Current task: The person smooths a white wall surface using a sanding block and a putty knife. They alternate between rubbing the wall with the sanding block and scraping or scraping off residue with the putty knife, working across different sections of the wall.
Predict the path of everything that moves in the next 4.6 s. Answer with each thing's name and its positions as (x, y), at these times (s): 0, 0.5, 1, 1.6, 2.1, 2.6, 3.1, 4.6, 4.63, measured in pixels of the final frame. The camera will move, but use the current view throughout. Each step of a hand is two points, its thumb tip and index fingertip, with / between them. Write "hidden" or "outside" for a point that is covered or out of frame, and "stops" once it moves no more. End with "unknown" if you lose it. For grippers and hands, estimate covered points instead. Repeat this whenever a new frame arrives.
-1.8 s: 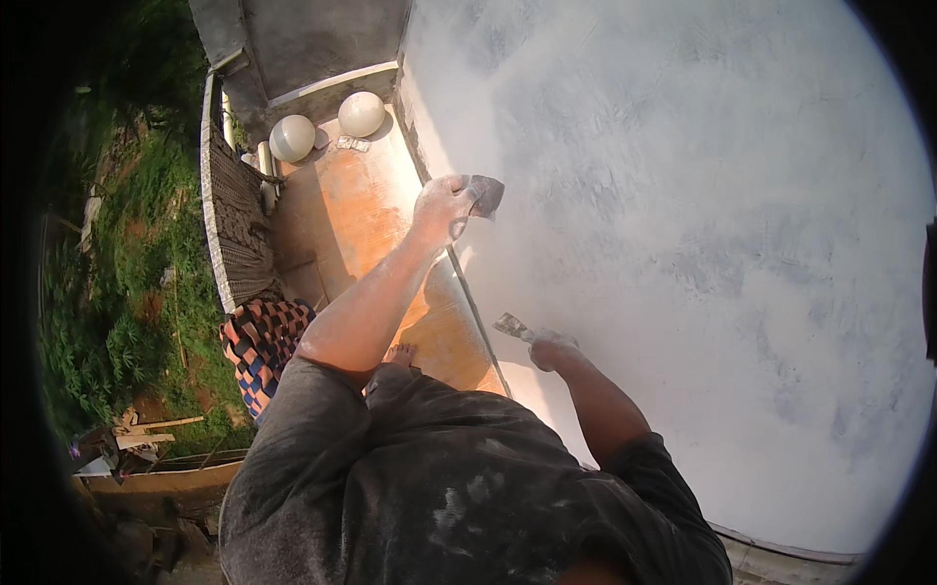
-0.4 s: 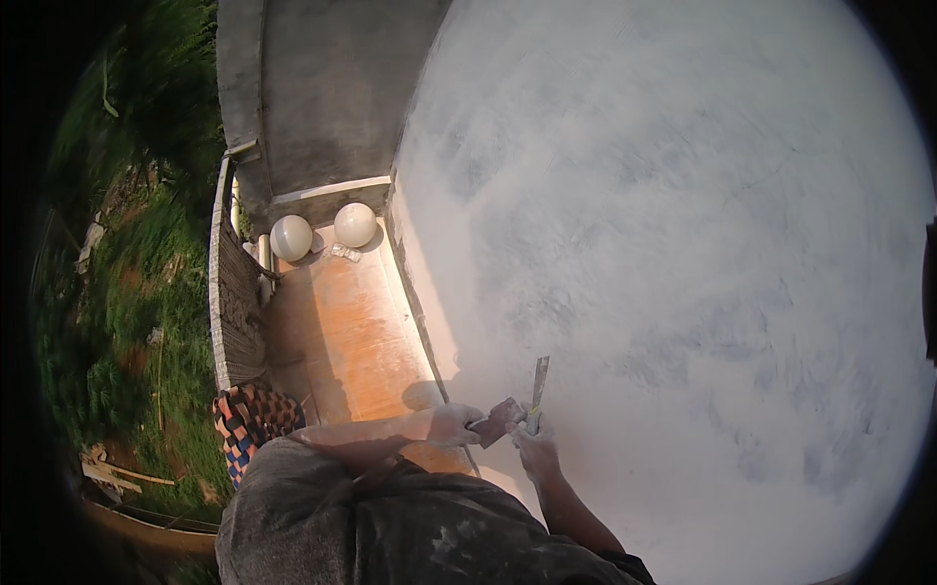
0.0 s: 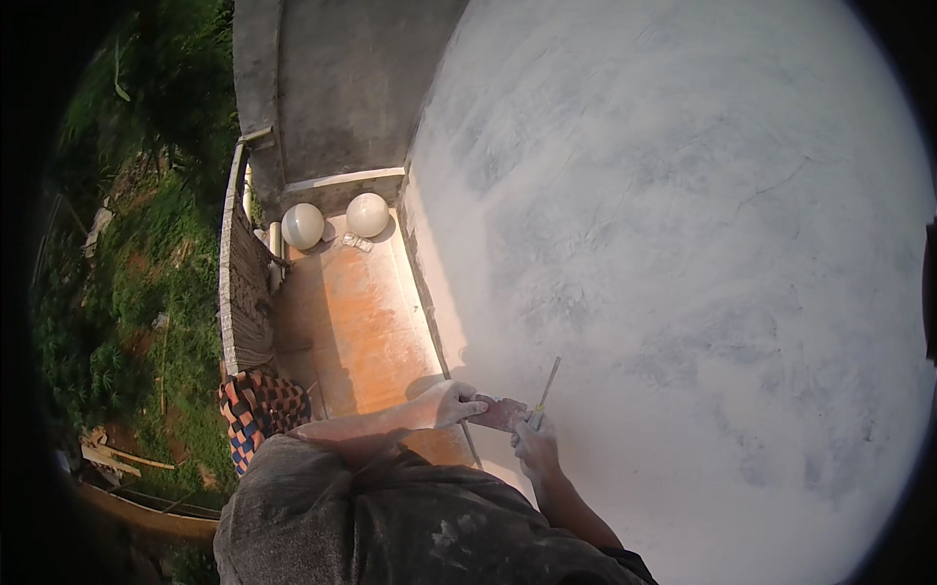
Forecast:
folded reddish sandpaper: (496, 414) (454, 311) (485, 271) (551, 472) (565, 524) outside hidden hidden hidden
putty knife with gray and yellow handle: (539, 409) (552, 351) (506, 443) (547, 441) (588, 484) (620, 338) (664, 280) hidden hidden
left hand: (482, 413)/(475, 412) (436, 303)/(433, 313) (460, 260)/(455, 271) (552, 449)/(558, 458) (564, 508)/(564, 508) (625, 371)/(628, 362) (679, 309)/(672, 304) (603, 137)/(611, 150) (603, 139)/(611, 150)
right hand: (514, 419)/(515, 418) (546, 384)/(562, 359) (505, 438)/(505, 418) (530, 471)/(547, 451) (561, 521)/(573, 518) outside/(770, 584) unknown

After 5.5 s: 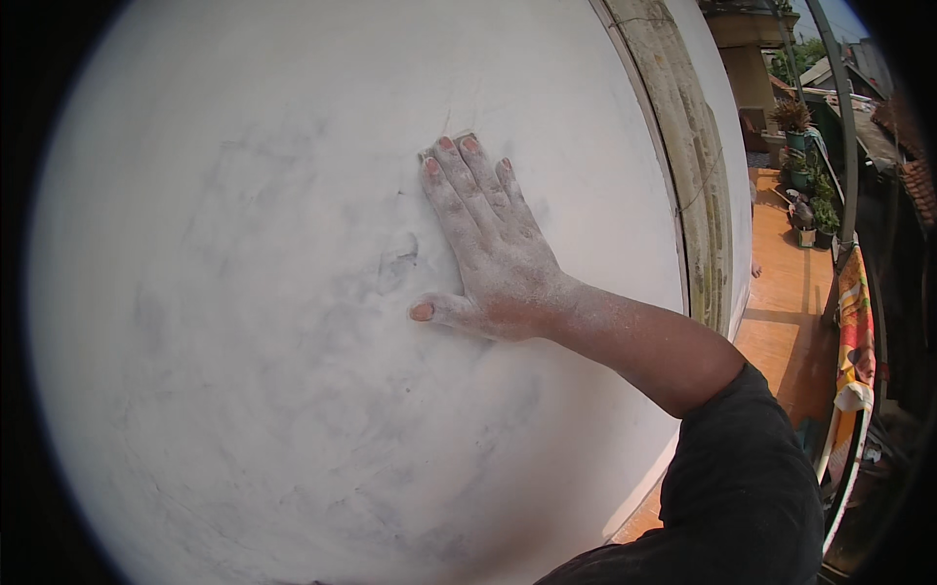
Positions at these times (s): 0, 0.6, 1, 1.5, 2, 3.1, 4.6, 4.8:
folded reddish sandpaper: (447, 155) (443, 146) (466, 171) (475, 167) (472, 129) (515, 219) (554, 202) hidden
putty knife with gray and yellow handle: hidden hidden hidden (298, 502) (336, 177) (355, 172) (363, 180) (401, 181)
left hand: (346, 581)/(323, 564) (350, 578)/(321, 556) (349, 580)/(317, 556) (361, 570)/(291, 453) (378, 259)/(368, 110) (396, 224)/(375, 108) (412, 246)/(402, 112) (441, 246)/(436, 118)
right hand: (400, 231)/(438, 108) (421, 232)/(441, 124) (423, 244)/(460, 138) (436, 245)/(465, 137) (442, 197)/(465, 103) (442, 285)/(495, 168) (496, 256)/(530, 153) (497, 179)/(526, 91)

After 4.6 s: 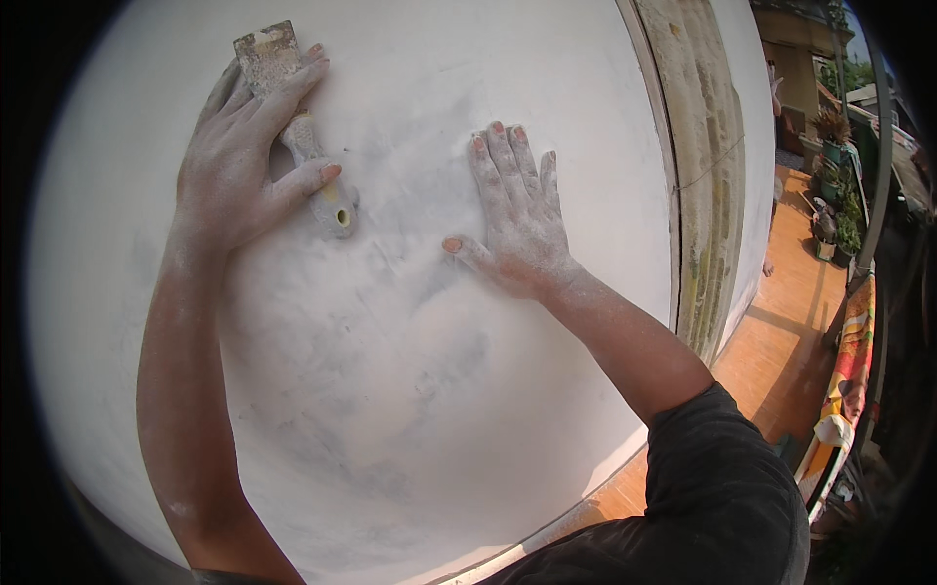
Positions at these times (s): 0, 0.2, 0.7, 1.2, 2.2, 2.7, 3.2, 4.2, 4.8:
folded reddish sandpaper: (490, 142) hidden hidden hidden hidden (522, 190) hidden hidden hidden
putty knife with gray and yellow handle: (293, 117) (325, 117) (325, 115) (324, 118) (335, 121) (327, 119) (327, 127) (332, 124) (323, 121)
left hand: (333, 171)/(327, 61) (360, 172)/(356, 64) (354, 169)/(359, 63) (358, 171)/(355, 62) (362, 166)/(359, 64) (353, 160)/(341, 73) (354, 156)/(329, 79) (361, 165)/(344, 81) (343, 165)/(341, 76)
right hand: (427, 188)/(470, 94) (435, 118)/(477, 38) (456, 173)/(486, 84) (452, 197)/(489, 106) (445, 252)/(471, 145) (462, 245)/(498, 144) unknown

